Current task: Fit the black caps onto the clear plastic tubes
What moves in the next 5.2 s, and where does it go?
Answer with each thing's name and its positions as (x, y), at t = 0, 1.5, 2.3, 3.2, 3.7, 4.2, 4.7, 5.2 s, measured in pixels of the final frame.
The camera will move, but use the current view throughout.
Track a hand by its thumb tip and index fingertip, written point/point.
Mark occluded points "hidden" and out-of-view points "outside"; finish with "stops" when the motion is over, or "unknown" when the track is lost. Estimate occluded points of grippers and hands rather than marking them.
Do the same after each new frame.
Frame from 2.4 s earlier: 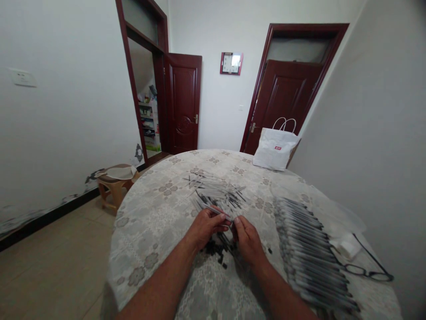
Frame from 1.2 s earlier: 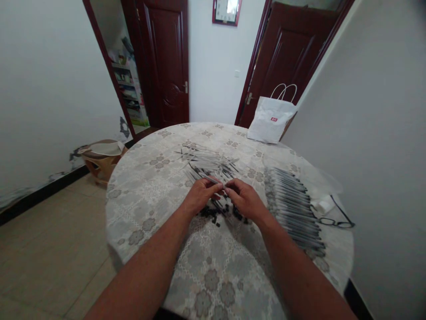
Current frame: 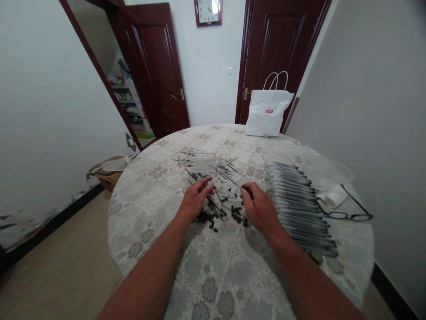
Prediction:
clear plastic pen tube: (232, 181) (217, 188) (281, 165) hidden hidden hidden hidden hidden
bunch of clear plastic tubes: (210, 165) (210, 165) (210, 165) (210, 165) (202, 166) (203, 174) (202, 181) (210, 186)
left hand: (212, 187)/(213, 180) (205, 180)/(203, 180) (185, 177)/(189, 182) (182, 179)/(189, 185) (182, 180)/(191, 187) unknown
right hand: (243, 191)/(240, 190) (231, 196)/(230, 198) (286, 171)/(285, 170) (241, 177)/(240, 176) (199, 169)/(202, 158) (200, 176)/(202, 169) (211, 188)/(209, 183) (227, 187)/(224, 182)

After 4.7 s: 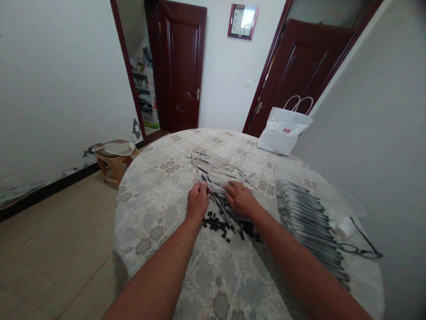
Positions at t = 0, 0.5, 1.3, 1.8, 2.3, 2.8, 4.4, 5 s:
bunch of clear plastic tubes: (218, 185) (228, 192) (240, 195) stops
clear plastic pen tube: hidden hidden hidden hidden hidden hidden (246, 202) (235, 205)
left hand: (205, 182)/(210, 191) (212, 183)/(213, 190) (240, 199)/(239, 196) (222, 181)/(220, 184) (225, 185)/(220, 184) (224, 186)/(219, 187) (229, 187)/(225, 189) (231, 189)/(228, 191)
right hand: (226, 194)/(223, 188) (245, 196)/(241, 190) (250, 205)/(244, 203) (250, 221)/(245, 219) (250, 243)/(251, 240) (256, 225)/(254, 225) (259, 203)/(259, 203) (249, 216)/(244, 214)

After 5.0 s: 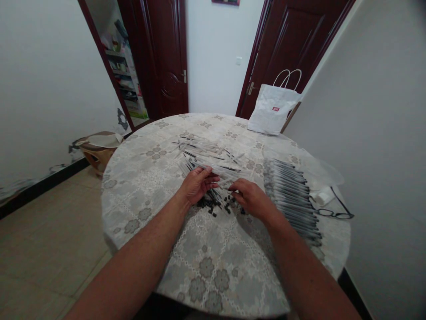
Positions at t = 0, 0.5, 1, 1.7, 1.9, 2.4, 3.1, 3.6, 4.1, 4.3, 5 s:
clear plastic pen tube: (218, 184) (211, 174) (216, 175) (216, 176) (216, 176) (217, 178) (215, 177) (216, 178) (216, 178) stops
small black cap: hidden (227, 190) (227, 180) (227, 180) (230, 182) hidden hidden hidden hidden hidden hidden
left hand: (213, 168)/(211, 172) (214, 171)/(211, 169) (219, 176)/(219, 174) (221, 178)/(221, 175) stops
right hand: (233, 193)/(228, 192) (229, 193)/(227, 193) (229, 183)/(229, 181) (230, 181)/(229, 181) (234, 178)/(229, 188) (234, 181)/(230, 189) (231, 184)/(230, 184) (231, 184)/(230, 187) (232, 183)/(230, 187) (232, 183)/(230, 191) (234, 181)/(233, 192)

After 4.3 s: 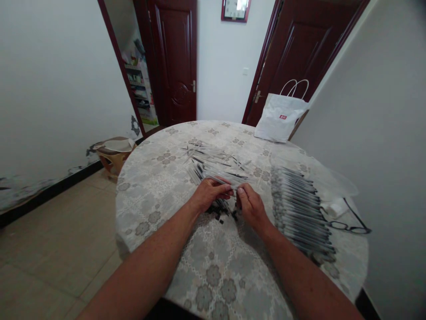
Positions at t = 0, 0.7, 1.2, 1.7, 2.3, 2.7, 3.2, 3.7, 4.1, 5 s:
clear plastic pen tube: (225, 185) (227, 184) (228, 183) (226, 181) (223, 187) (243, 171) (238, 174) (231, 179) (229, 179) (223, 181)
left hand: (231, 186)/(230, 184) (230, 185)/(229, 183) (231, 185)/(230, 183) (222, 179)/(221, 178) (209, 180)/(213, 183) (221, 196)/(226, 194) (220, 192)/(222, 191) (215, 182)/(214, 179) (214, 182)/(210, 178) (208, 177)/(207, 174)
right hand: (240, 189)/(238, 197) (242, 187)/(240, 199) (242, 187)/(238, 196) (239, 191)/(234, 191) (237, 194)/(233, 194) (255, 182)/(250, 179) (252, 183)/(247, 182) (250, 185)/(245, 184) (250, 186)/(245, 185) (241, 191)/(237, 189)

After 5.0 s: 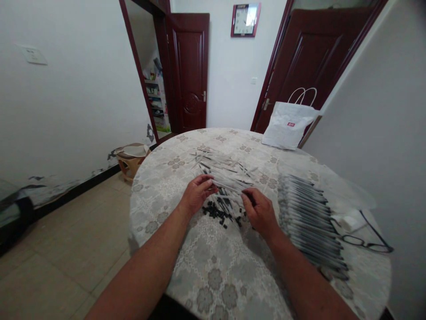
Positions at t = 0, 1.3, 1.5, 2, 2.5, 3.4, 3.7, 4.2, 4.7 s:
clear plastic pen tube: (228, 186) (232, 198) (265, 192) (301, 188) hidden hidden hidden hidden hidden
small black cap: hidden hidden hidden hidden hidden hidden (247, 198) (265, 190) hidden
left hand: (213, 181)/(213, 178) (221, 184)/(221, 184) (220, 184)/(218, 184) (219, 195)/(223, 191) (219, 198)/(224, 195) (209, 178)/(204, 173) (207, 177)/(202, 172) (205, 175)/(203, 175) (204, 174)/(204, 175)
right hand: (244, 196)/(241, 194) (244, 206)/(242, 206) (280, 199)/(275, 198) (313, 194)/(309, 193) (283, 193)/(278, 189) (241, 212)/(243, 212) (246, 201)/(246, 202) (269, 188)/(267, 190) (269, 188)/(268, 191)

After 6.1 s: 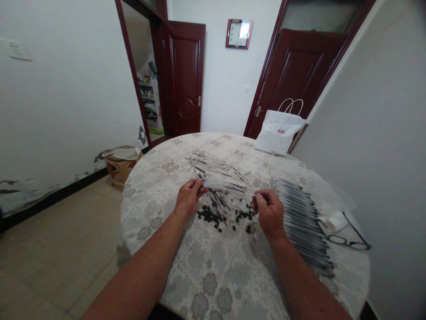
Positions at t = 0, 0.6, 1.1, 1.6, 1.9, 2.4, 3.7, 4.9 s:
clear plastic pen tube: (203, 183) (202, 183) (202, 183) (203, 183) (202, 183) (203, 183) (222, 201) (217, 193)
left hand: (203, 180)/(203, 181) (202, 180)/(203, 180) (202, 180)/(202, 180) (202, 180)/(203, 180) (202, 180)/(203, 181) (204, 180)/(204, 181) (221, 197)/(222, 197) (217, 191)/(214, 190)
right hand: (258, 195)/(257, 197) (263, 193)/(262, 195) (266, 193)/(265, 194) (264, 193)/(264, 194) (266, 194)/(265, 194) (264, 194)/(263, 195) (230, 210)/(233, 212) (232, 203)/(233, 201)

